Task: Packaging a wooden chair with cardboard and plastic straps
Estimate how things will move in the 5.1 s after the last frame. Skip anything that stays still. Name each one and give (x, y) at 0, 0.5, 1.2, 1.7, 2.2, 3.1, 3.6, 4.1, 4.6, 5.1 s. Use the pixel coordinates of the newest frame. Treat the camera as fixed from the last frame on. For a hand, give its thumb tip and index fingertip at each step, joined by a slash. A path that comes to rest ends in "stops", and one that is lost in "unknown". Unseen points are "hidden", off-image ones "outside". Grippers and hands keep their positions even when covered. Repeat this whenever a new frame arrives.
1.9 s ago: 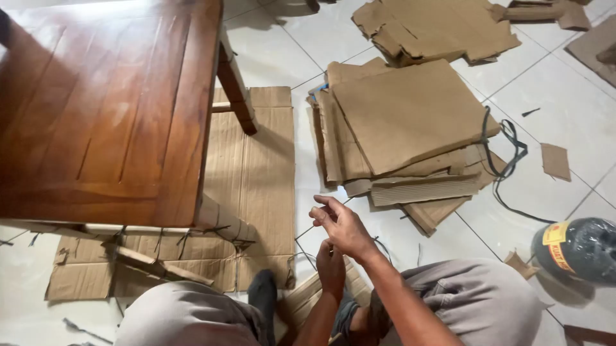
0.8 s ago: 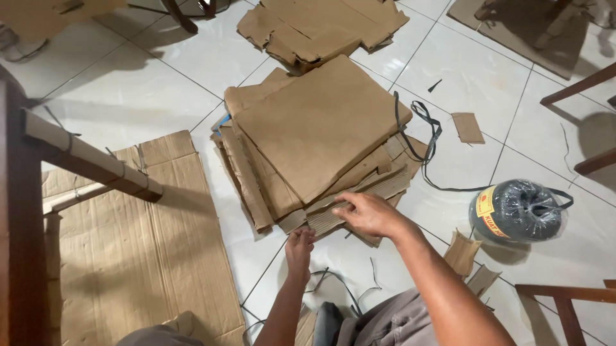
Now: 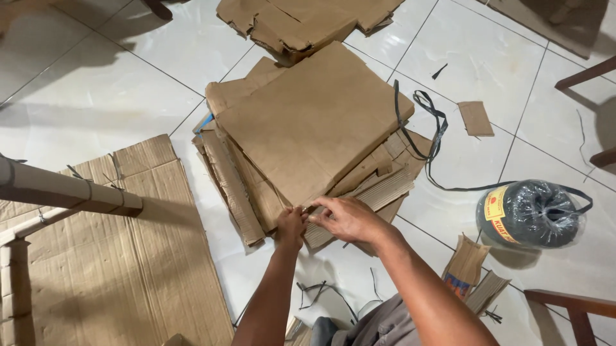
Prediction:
flat brown cardboard sheet: (314, 125) (311, 167) (314, 165) (324, 168) (320, 167) (312, 197) stops
creased cardboard cover with folded edges: (245, 168) (245, 168) (245, 168) (245, 168) (246, 137) (220, 193) (205, 215) (168, 219) (43, 249) outside
narrow folded cardboard strip: (231, 186) (231, 186) (231, 186) (215, 199) (144, 336) stops
left hand: (297, 208)/(293, 209) (311, 262)/(319, 263) (336, 265)/(336, 256) (266, 241)/(261, 238) (271, 234)/(265, 225) (241, 299)/(230, 273) (218, 321)/(212, 300) outside/(169, 332) outside outside
right hand: (315, 218)/(313, 210) (316, 226)/(320, 211) (311, 257)/(319, 248) (303, 253)/(305, 237) (300, 254)/(300, 239) (272, 274)/(287, 292) (259, 295)/(256, 298) outside outside (156, 331)/(139, 294)

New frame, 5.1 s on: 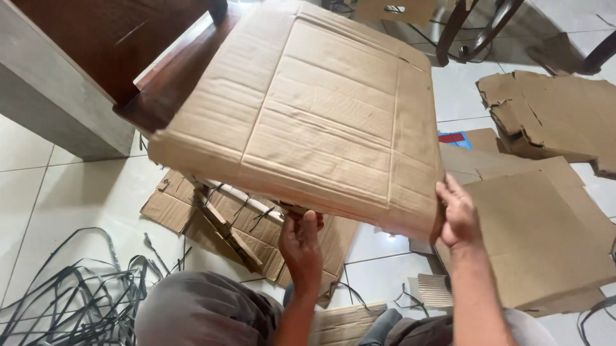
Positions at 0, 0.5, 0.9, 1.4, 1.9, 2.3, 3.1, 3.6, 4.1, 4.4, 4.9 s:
creased cardboard cover with folded edges: (313, 115) (299, 101) (304, 118) (293, 121) (265, 103) (262, 96) (258, 88) (255, 71) (269, 85) (286, 89) (284, 86)
wooden chair: (168, 77) (168, 77) (168, 77) (168, 77) (168, 77) (168, 77) (168, 77) outside outside outside (347, 166)
left hand: (312, 214)/(315, 212) (229, 189)/(222, 184) (249, 232)/(246, 225) (332, 225)/(333, 224) (230, 206)/(233, 191) (265, 162)/(216, 166) (254, 143)/(204, 150) (216, 116)/(175, 112) (189, 113)/(167, 107) (186, 109)/(169, 104) (289, 168)/(281, 128)
right hand: (440, 186)/(432, 167) (435, 132)/(432, 124) (488, 117)/(452, 103) (383, 128)/(379, 130) (354, 98)/(352, 100) (346, 81)/(345, 84) (338, 76)/(329, 79) (325, 74)/(316, 81) (318, 110)/(323, 114) (322, 143)/(318, 148) (315, 149)/(313, 161)

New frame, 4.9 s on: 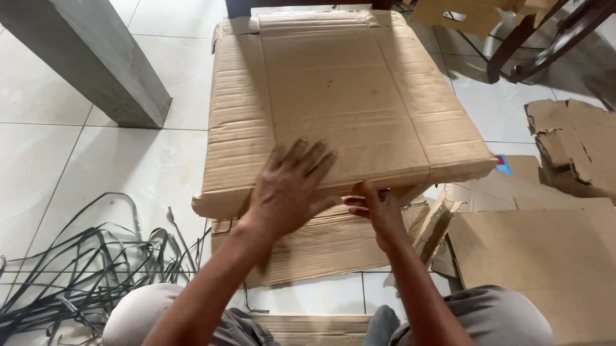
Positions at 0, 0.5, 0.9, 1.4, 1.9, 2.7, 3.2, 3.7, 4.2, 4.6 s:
creased cardboard cover with folded edges: (337, 104) (336, 101) (332, 101) (333, 102) (256, 121) stops
narrow folded cardboard strip: (430, 231) (430, 231) (430, 231) (430, 231) (430, 231) (429, 233) (425, 261) (410, 258) stops
left hand: (338, 201)/(336, 156) (338, 177)/(347, 161) (337, 184)/(341, 166) (194, 152)/(209, 154) (213, 218)/(229, 223) (343, 261)/(346, 262) (344, 260)/(346, 265) (330, 261)/(331, 263) (287, 271)/(282, 269) (252, 285)/(246, 283)
right hand: (366, 179)/(358, 189) (400, 180)/(401, 155) (375, 164)/(367, 145) (308, 198)/(299, 176) (283, 236)/(278, 233) (382, 277)/(392, 270) (380, 307)/(386, 308) (386, 312)/(388, 310) (314, 282)/(324, 279) (283, 290)/(290, 282)

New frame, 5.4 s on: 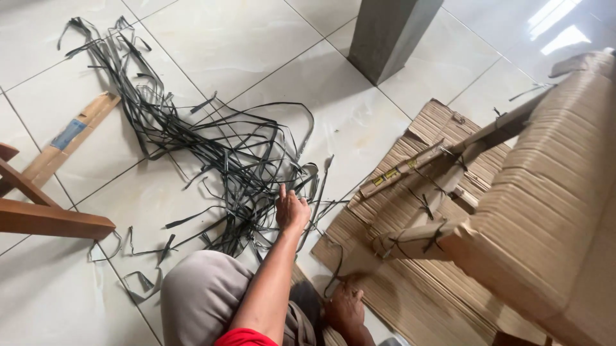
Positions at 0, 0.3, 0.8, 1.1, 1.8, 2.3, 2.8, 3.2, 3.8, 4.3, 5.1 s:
black plastic strap: hidden (277, 192) (304, 209) (327, 239) (377, 238) (342, 276) (367, 244) (398, 267) (425, 269) (484, 323) outside
left hand: (301, 200)/(295, 200) (284, 204)/(282, 196) (312, 212)/(310, 208) (350, 253)/(355, 255) (334, 255)/(339, 244) (302, 219)/(318, 212) (375, 259)/(382, 258) (401, 286)/(401, 283) (438, 312)/(458, 290) (487, 325)/(490, 313) outside
right hand: (326, 303)/(340, 294) (320, 299)/(342, 293) (326, 298)/(345, 288) (372, 244)/(341, 253) (444, 268)/(442, 251) (376, 318)/(381, 322) (382, 278)/(392, 273) (409, 276)/(402, 270) (439, 295)/(431, 285) (483, 334)/(470, 340) outside

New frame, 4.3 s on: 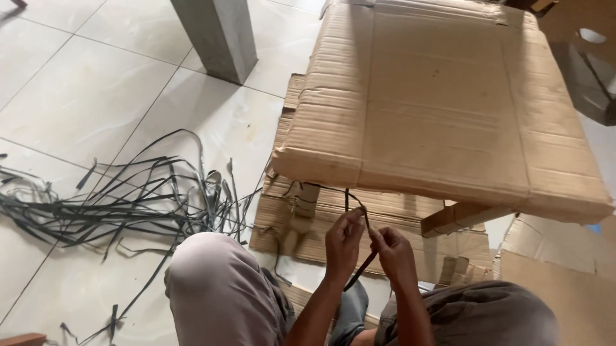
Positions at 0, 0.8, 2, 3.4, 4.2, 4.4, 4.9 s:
black plastic strap: (367, 223) (396, 238) (343, 235) (416, 211) (457, 205) (379, 214) (378, 210)
left hand: (362, 223)/(364, 213) (405, 244)/(407, 241) (284, 173)/(294, 168) (466, 271)/(477, 265) (462, 205)/(469, 207) (449, 198)/(455, 202) (455, 189)/(462, 196)
right hand: (372, 231)/(370, 240) (404, 230)/(402, 231) (344, 192)/(345, 199) (466, 232)/(465, 234) (558, 251)/(552, 245) (566, 220)/(550, 218) (515, 198)/(518, 191)

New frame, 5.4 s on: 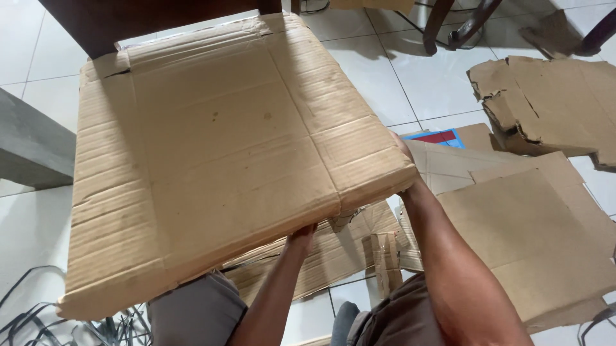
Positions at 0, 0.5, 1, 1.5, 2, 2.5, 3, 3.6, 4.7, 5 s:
black plastic strap: (250, 256) (424, 93) (393, 113) (384, 120) (379, 118) (169, 217) (198, 194) (193, 195) (198, 193) (199, 189)
left hand: (295, 223)/(302, 224) (232, 279)/(240, 272) outside outside (103, 148)/(136, 153) (353, 103)/(360, 122) (400, 95)/(409, 104) (403, 104)/(416, 108) (374, 135)/(371, 128) (369, 122)/(370, 124)
right hand: (373, 149)/(371, 139) (397, 138)/(396, 133) (389, 130)/(384, 129) (387, 134)/(379, 135) (385, 136)/(381, 129) (377, 133)/(372, 130) (375, 138)/(374, 137) (370, 143)/(363, 142) (381, 122)/(391, 123) (380, 125)/(377, 121)

